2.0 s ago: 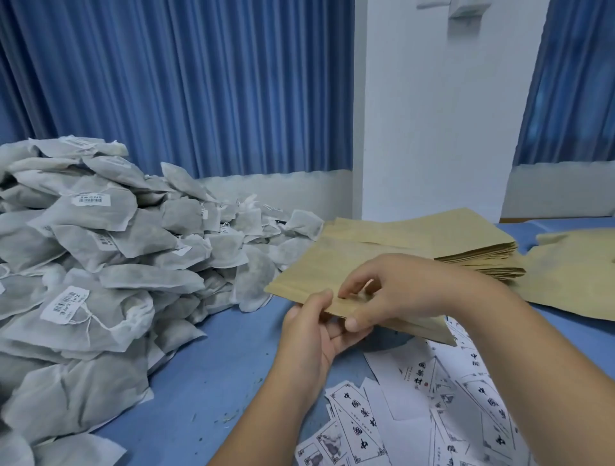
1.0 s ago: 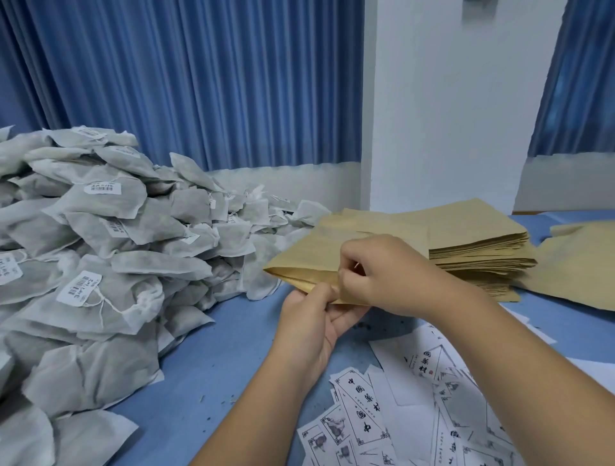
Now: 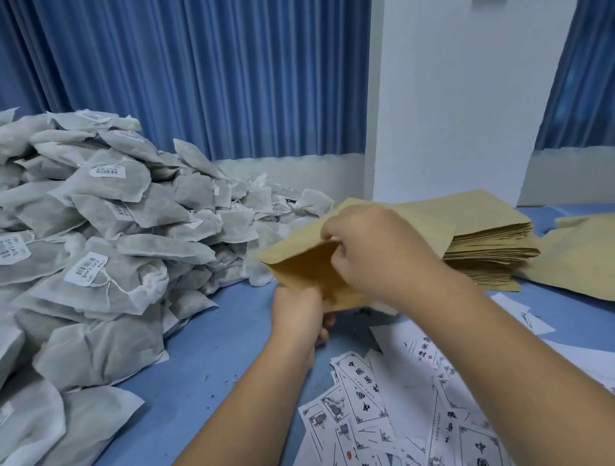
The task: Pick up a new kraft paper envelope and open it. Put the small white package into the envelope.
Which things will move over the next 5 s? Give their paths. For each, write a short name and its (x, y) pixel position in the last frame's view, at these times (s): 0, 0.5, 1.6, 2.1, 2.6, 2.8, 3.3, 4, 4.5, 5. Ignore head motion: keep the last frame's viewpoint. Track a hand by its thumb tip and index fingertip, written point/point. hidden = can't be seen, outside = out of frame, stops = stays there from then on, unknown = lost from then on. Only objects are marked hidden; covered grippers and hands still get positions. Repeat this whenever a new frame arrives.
kraft paper envelope: (356, 250) (354, 244) (360, 245) (367, 245) (368, 244) (372, 239) (380, 243) (404, 239) (383, 243) (378, 247)
white sachet with drawstring: (104, 281) (104, 281) (178, 262) (256, 356) (279, 302) (306, 283) (346, 286) (402, 265) (400, 272) (365, 254)
white sachet with barcode tag: (106, 180) (106, 180) (106, 180) (106, 180) (106, 180) (106, 180) (106, 180) (106, 180) (106, 180) (143, 246)
left hand: (316, 296)/(317, 289) (317, 254)/(301, 250) (189, 261)/(194, 226) (237, 395)/(261, 317) (250, 323)/(266, 285) (265, 309)/(277, 263) (300, 296)/(314, 268) (369, 284)/(368, 231) (361, 261)/(352, 256) (251, 267)/(258, 254)
right hand: (344, 246)/(328, 242) (360, 231)/(334, 228) (348, 245)/(321, 242) (357, 241)/(331, 240) (358, 243)/(333, 243) (357, 246)/(334, 244) (365, 238)/(346, 236) (375, 231)/(356, 234) (368, 220)/(348, 224) (357, 235)/(339, 234)

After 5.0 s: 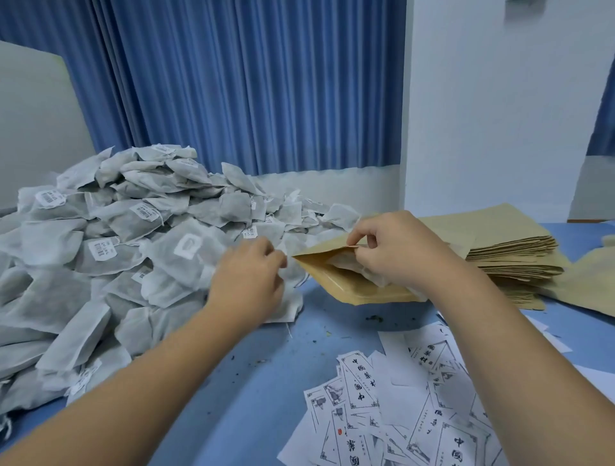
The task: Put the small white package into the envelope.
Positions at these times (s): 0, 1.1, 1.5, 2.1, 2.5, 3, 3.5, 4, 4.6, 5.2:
white sachet with drawstring: (356, 264) (341, 271) (343, 268) (343, 265) hidden hidden hidden hidden hidden hidden
white sachet with barcode tag: (285, 303) (285, 303) (282, 320) (335, 290) (369, 281) (389, 288) (373, 275) (400, 284) (381, 268) (382, 267)
small white sachet: hidden (234, 353) (244, 350) hidden hidden hidden hidden (276, 306) (276, 306) (302, 312)
left hand: (273, 273)/(279, 262) (255, 340)/(277, 288) (240, 361)/(282, 309) (294, 304)/(306, 282) (328, 278)/(325, 271) (349, 290)/(363, 281) (338, 271)/(340, 269) (372, 281)/(385, 282) (357, 293)/(361, 295) (301, 315)/(305, 294)
right hand: (361, 249)/(345, 247) (349, 263)/(337, 261) (353, 259)/(341, 258) (355, 259)/(342, 257) (355, 252)/(345, 251) (368, 242)/(348, 245) (379, 241)/(359, 243) (379, 239)/(358, 240) (382, 236)/(360, 238) (387, 240)/(369, 241)

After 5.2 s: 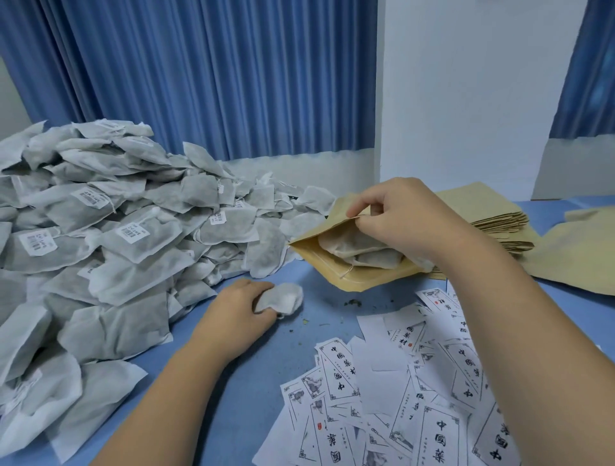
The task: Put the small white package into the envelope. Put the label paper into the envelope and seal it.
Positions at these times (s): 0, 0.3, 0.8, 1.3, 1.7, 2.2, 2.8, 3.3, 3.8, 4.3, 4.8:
kraft paper envelope: (367, 245) (366, 242) (363, 239) (378, 244) (378, 239) (394, 227) (416, 223) (419, 238) (424, 242) (424, 236) (414, 226)
small white sachet: (277, 300) (321, 272) (371, 261) (380, 249) (370, 239) (383, 238) (391, 235) (397, 233) (407, 233) stops
white paper label: hidden hidden hidden hidden hidden (379, 338) (379, 338) (379, 332) (373, 338) (435, 271) (435, 259)
left hand: (276, 303)/(279, 280) (309, 279)/(314, 245) (346, 278)/(347, 272) (369, 244)/(350, 261) (338, 228)/(354, 216) (362, 209)/(389, 200) (368, 201)/(379, 178) (373, 219)/(383, 202) (378, 224)/(379, 206) (386, 223)/(389, 206) (399, 229)/(411, 221)
right hand: (365, 219)/(346, 220) (366, 216)/(349, 216) (357, 217)/(336, 221) (362, 209)/(342, 213) (382, 199)/(359, 199) (400, 254)/(394, 258) (407, 231)/(374, 224) (361, 343)/(390, 348) (376, 345)/(386, 339) (444, 278)/(430, 270) (425, 252)/(419, 242)

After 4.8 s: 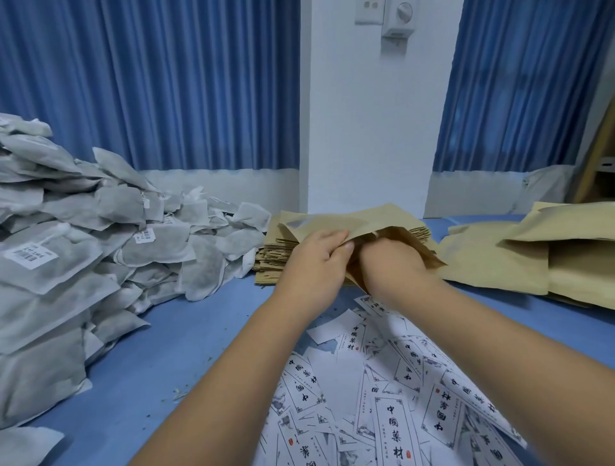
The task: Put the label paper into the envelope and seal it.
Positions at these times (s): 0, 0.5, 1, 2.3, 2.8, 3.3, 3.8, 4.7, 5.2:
kraft paper envelope: (356, 240) (355, 238) (367, 240) (288, 371) (291, 353) (295, 360) (294, 365) (300, 357) (303, 358)
white paper label: (381, 267) (380, 258) (378, 250) hidden hidden hidden hidden hidden hidden
left hand: (346, 242)/(354, 235) (349, 241)/(351, 227) (343, 235)/(353, 219) outside/(309, 417) (196, 434)/(202, 436) (208, 445)/(204, 444) (234, 451)/(221, 465) (306, 444)/(300, 441) (324, 439)/(322, 432)
right hand: (365, 262)/(358, 254) (362, 258)/(354, 252) (398, 307)/(382, 296) (375, 465)/outside (370, 410)/(368, 410) (395, 404)/(386, 402) (374, 410)/(370, 412) (369, 399)/(373, 409) (365, 400)/(373, 414)

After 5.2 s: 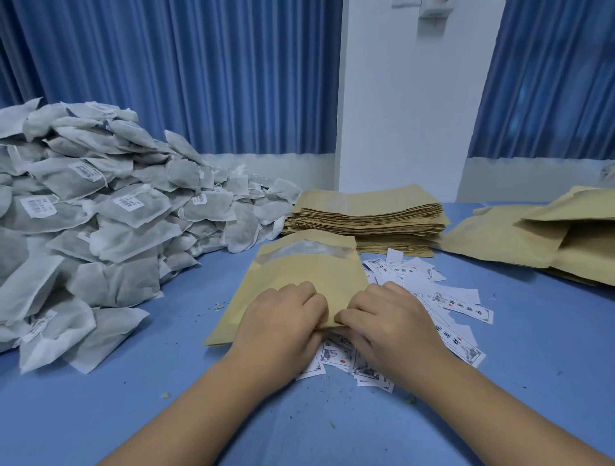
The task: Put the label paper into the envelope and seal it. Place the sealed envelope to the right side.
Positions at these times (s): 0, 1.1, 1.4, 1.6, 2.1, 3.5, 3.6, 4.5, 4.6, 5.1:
kraft paper envelope: (303, 281) (293, 282) (306, 295) (356, 286) outside outside outside hidden hidden hidden
kraft paper envelope: (368, 201) (368, 201) (368, 201) (368, 201) (368, 201) (368, 201) (368, 201) (353, 195) (354, 191) (345, 201)
left hand: (313, 337)/(310, 327) (197, 282)/(216, 289) (237, 317)/(236, 290) (288, 289)/(285, 255) (523, 195)/(518, 152) (408, 217)/(419, 214) (355, 222)/(368, 219) (293, 256)/(303, 252) (296, 249)/(306, 244) (338, 256)/(326, 259)
right hand: (342, 309)/(350, 323) (373, 324)/(330, 298) (392, 340)/(345, 307) (465, 339)/(414, 297) outside (486, 225)/(471, 221) (448, 229)/(439, 226) (390, 219)/(392, 226) (390, 216)/(383, 219) (302, 206)/(298, 204)

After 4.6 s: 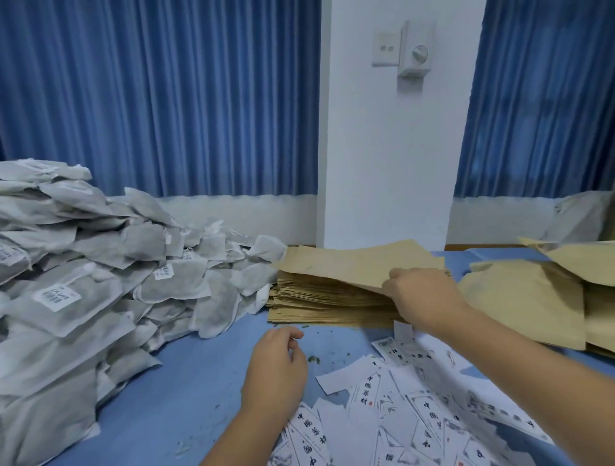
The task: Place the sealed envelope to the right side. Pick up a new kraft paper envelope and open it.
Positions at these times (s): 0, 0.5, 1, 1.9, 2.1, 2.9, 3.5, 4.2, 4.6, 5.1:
kraft paper envelope: (360, 263) (353, 282) (324, 302) (341, 299) (334, 293) (333, 296) (301, 299) (316, 296) (330, 300) (338, 300)
white sachet with barcode tag: (65, 298) (65, 298) (65, 298) (65, 298) (65, 298) (65, 298) (65, 298) (65, 298) (54, 299) (103, 284)
left hand: (292, 339)/(303, 331) (350, 356)/(334, 361) (290, 314)/(312, 319) (311, 328)/(317, 321) (305, 333)/(315, 321) (296, 342)/(309, 319) (267, 341)/(275, 323) (274, 323)/(268, 315) (149, 294)/(142, 271) (104, 287)/(122, 253)
right hand: (403, 291)/(393, 293) (298, 286)/(294, 282) (280, 337)/(290, 326) (312, 325)/(309, 330) (305, 319)/(308, 328) (296, 306)/(299, 314) (274, 329)/(268, 320) (316, 291)/(312, 296) (320, 292)/(325, 301) (324, 292)/(327, 303)

